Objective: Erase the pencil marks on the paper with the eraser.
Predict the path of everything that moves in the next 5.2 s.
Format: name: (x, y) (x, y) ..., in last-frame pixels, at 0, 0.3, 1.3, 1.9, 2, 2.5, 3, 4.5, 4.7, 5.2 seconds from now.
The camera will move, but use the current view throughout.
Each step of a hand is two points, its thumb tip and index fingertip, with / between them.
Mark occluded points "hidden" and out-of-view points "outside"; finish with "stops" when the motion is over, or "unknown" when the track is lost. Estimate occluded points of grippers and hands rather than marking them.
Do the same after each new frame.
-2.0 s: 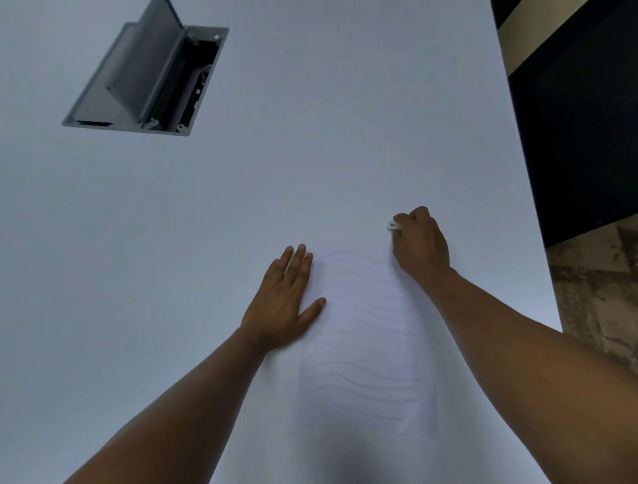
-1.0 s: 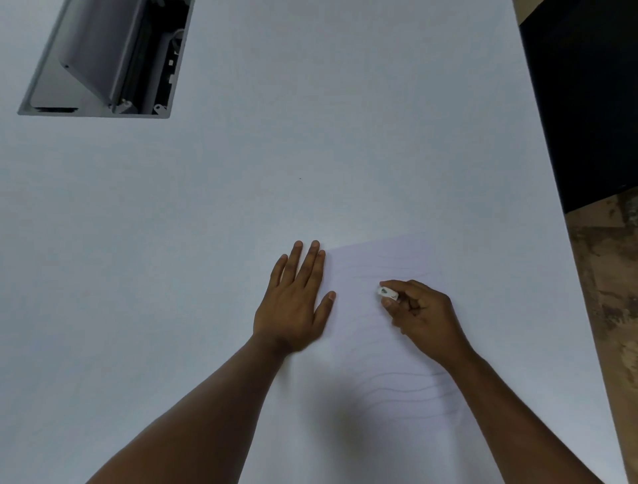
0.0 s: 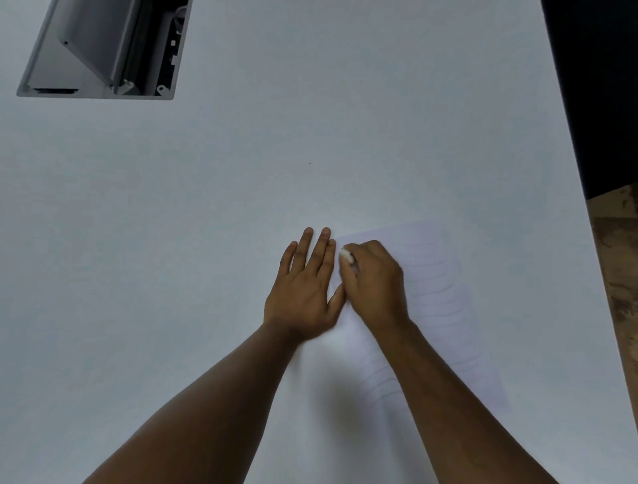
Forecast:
small white eraser: (348, 256) (397, 242) (347, 254) (386, 245) (404, 246) (430, 244) (421, 246) (396, 249) (345, 267) (359, 259)
right hand: (347, 256)/(347, 251) (398, 245)/(395, 248) (343, 252)/(344, 251) (387, 246)/(383, 249) (405, 250)/(401, 253) (432, 249)/(427, 250) (421, 247)/(418, 244) (400, 249)/(396, 253) (345, 268)/(345, 267) (358, 257)/(359, 251)

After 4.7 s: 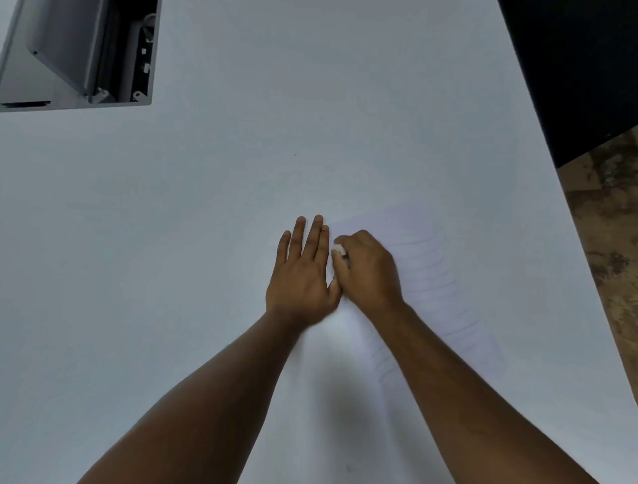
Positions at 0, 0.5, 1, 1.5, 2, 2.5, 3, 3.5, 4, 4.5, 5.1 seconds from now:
small white eraser: (340, 250) (354, 241) (340, 253) (345, 236) (395, 225) (391, 243) (373, 224) (395, 224) (383, 245) (428, 238) (428, 232)
paper sheet with wavy pencil lines: (408, 297) (406, 292) (407, 292) (406, 291) (403, 292) (415, 299) (414, 294) (412, 294) (419, 298) stops
left hand: (337, 265)/(322, 227) (349, 267)/(321, 223) (348, 270)/(322, 224) (350, 269)/(320, 225) (350, 269)/(320, 224) (353, 268)/(323, 219) (355, 268)/(325, 221) (355, 269)/(324, 220) (372, 272)/(346, 216) (381, 275)/(354, 218) (382, 276)/(355, 219)
right hand: (340, 251)/(340, 251) (352, 238)/(353, 234) (340, 253)/(338, 256) (348, 236)/(348, 241) (397, 226)/(395, 233) (387, 241)/(390, 237) (373, 225)/(374, 230) (395, 224)/(393, 230) (381, 242)/(382, 237) (426, 238)/(426, 240) (429, 231)/(430, 235)

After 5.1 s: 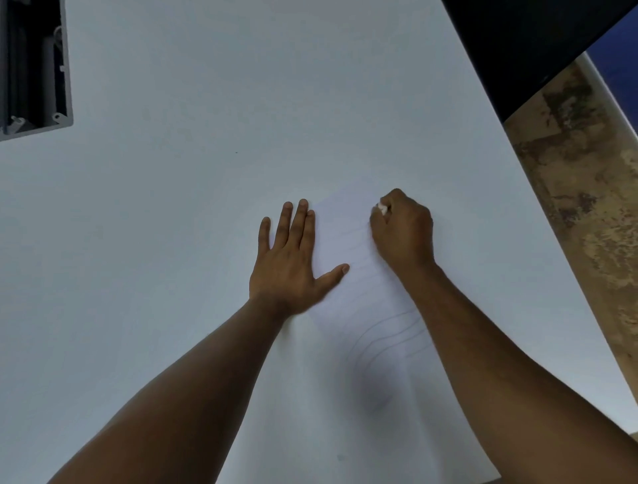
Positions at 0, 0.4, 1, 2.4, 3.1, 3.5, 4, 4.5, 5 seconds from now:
small white eraser: (382, 208) (376, 204) (383, 193) (295, 271) (303, 265) (316, 249) (357, 228) (381, 221) (390, 222)
paper sheet with wavy pencil lines: (386, 273) (384, 272) (384, 271) (368, 293) (369, 292) (368, 290) stops
left hand: (343, 261)/(307, 208) (343, 261)/(307, 207) (343, 260)/(307, 207) (318, 296)/(277, 243) stops
right hand: (382, 207)/(385, 211) (374, 203)/(377, 208) (384, 193)/(386, 199) (295, 269)/(296, 271) (302, 265)/(303, 267) (312, 247)/(317, 251) (355, 227)/(358, 239) (385, 221)/(389, 239) (395, 222)/(395, 236)

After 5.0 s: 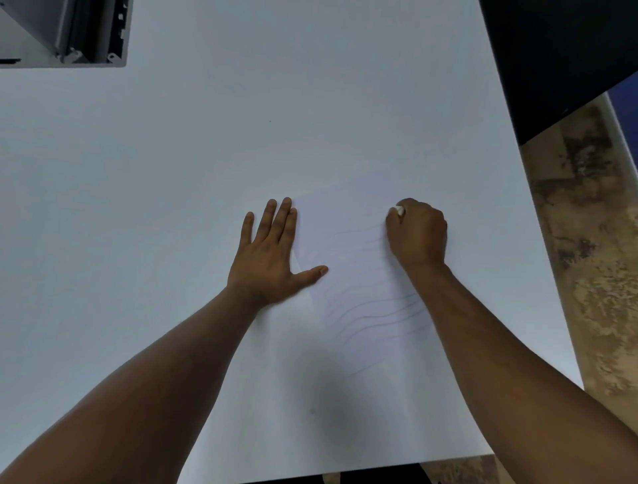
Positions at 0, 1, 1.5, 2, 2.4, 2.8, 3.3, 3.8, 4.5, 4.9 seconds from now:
small white eraser: (399, 211) (330, 222) (308, 244) (309, 251) (323, 300) (315, 293) (341, 262) (331, 239) (388, 225) (397, 221)
left hand: (323, 262)/(290, 205) (317, 257)/(300, 209) (293, 240)/(291, 209) (293, 240)/(290, 209) (292, 241)/(290, 210) (293, 241)/(291, 210) (323, 262)/(304, 213) (333, 275)/(304, 215) (334, 275)/(308, 217) (333, 276)/(309, 218)
right hand: (403, 211)/(401, 225) (333, 222)/(329, 220) (321, 246)/(313, 243) (317, 253)/(311, 249) (338, 302)/(323, 299) (335, 290)/(316, 286) (347, 253)/(341, 251) (327, 235)/(332, 235) (386, 225)/(387, 226) (394, 220)/(395, 223)

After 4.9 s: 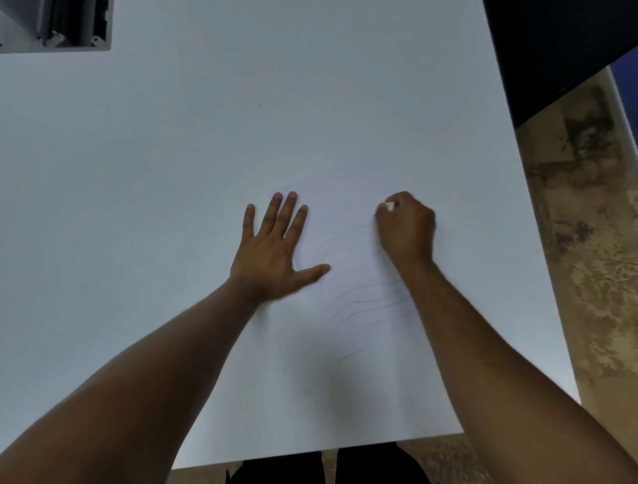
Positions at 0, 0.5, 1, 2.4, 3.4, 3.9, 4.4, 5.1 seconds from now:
small white eraser: (389, 206) (358, 215) (326, 226) (366, 187) (369, 208) (345, 219) (314, 234) (353, 214)
right hand: (386, 205)/(387, 207) (359, 216)/(357, 215) (331, 227)/(327, 222) (373, 193)/(372, 196) (376, 206)/(372, 209) (343, 219)/(341, 210) (316, 234)/(316, 237) (360, 216)/(359, 223)

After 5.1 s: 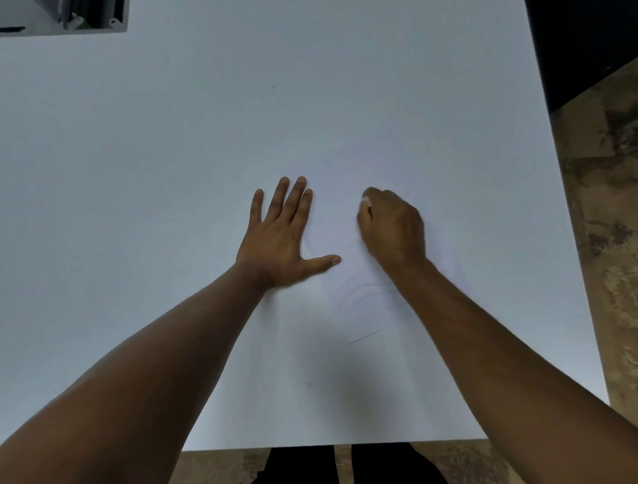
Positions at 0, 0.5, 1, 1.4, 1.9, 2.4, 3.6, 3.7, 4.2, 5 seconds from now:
small white eraser: (366, 202) (354, 204) (368, 201) (376, 208) (329, 218) (357, 208) (393, 204) (419, 190) (387, 206) (402, 189)
left hand: (338, 252)/(306, 187) (336, 251)/(305, 186) (336, 252)/(304, 185) (348, 245)/(316, 179) (351, 249)/(316, 184) (353, 250)/(325, 185) (355, 250)/(329, 186) (355, 251)/(329, 187) (354, 250)/(334, 190) (353, 251)/(334, 190)
right hand: (372, 204)/(371, 211) (360, 200)/(360, 208) (368, 199)/(368, 202) (365, 204)/(365, 208) (328, 216)/(329, 215) (357, 210)/(363, 214) (397, 208)/(400, 209) (421, 194)/(425, 196) (386, 203)/(393, 206) (411, 187)/(406, 191)

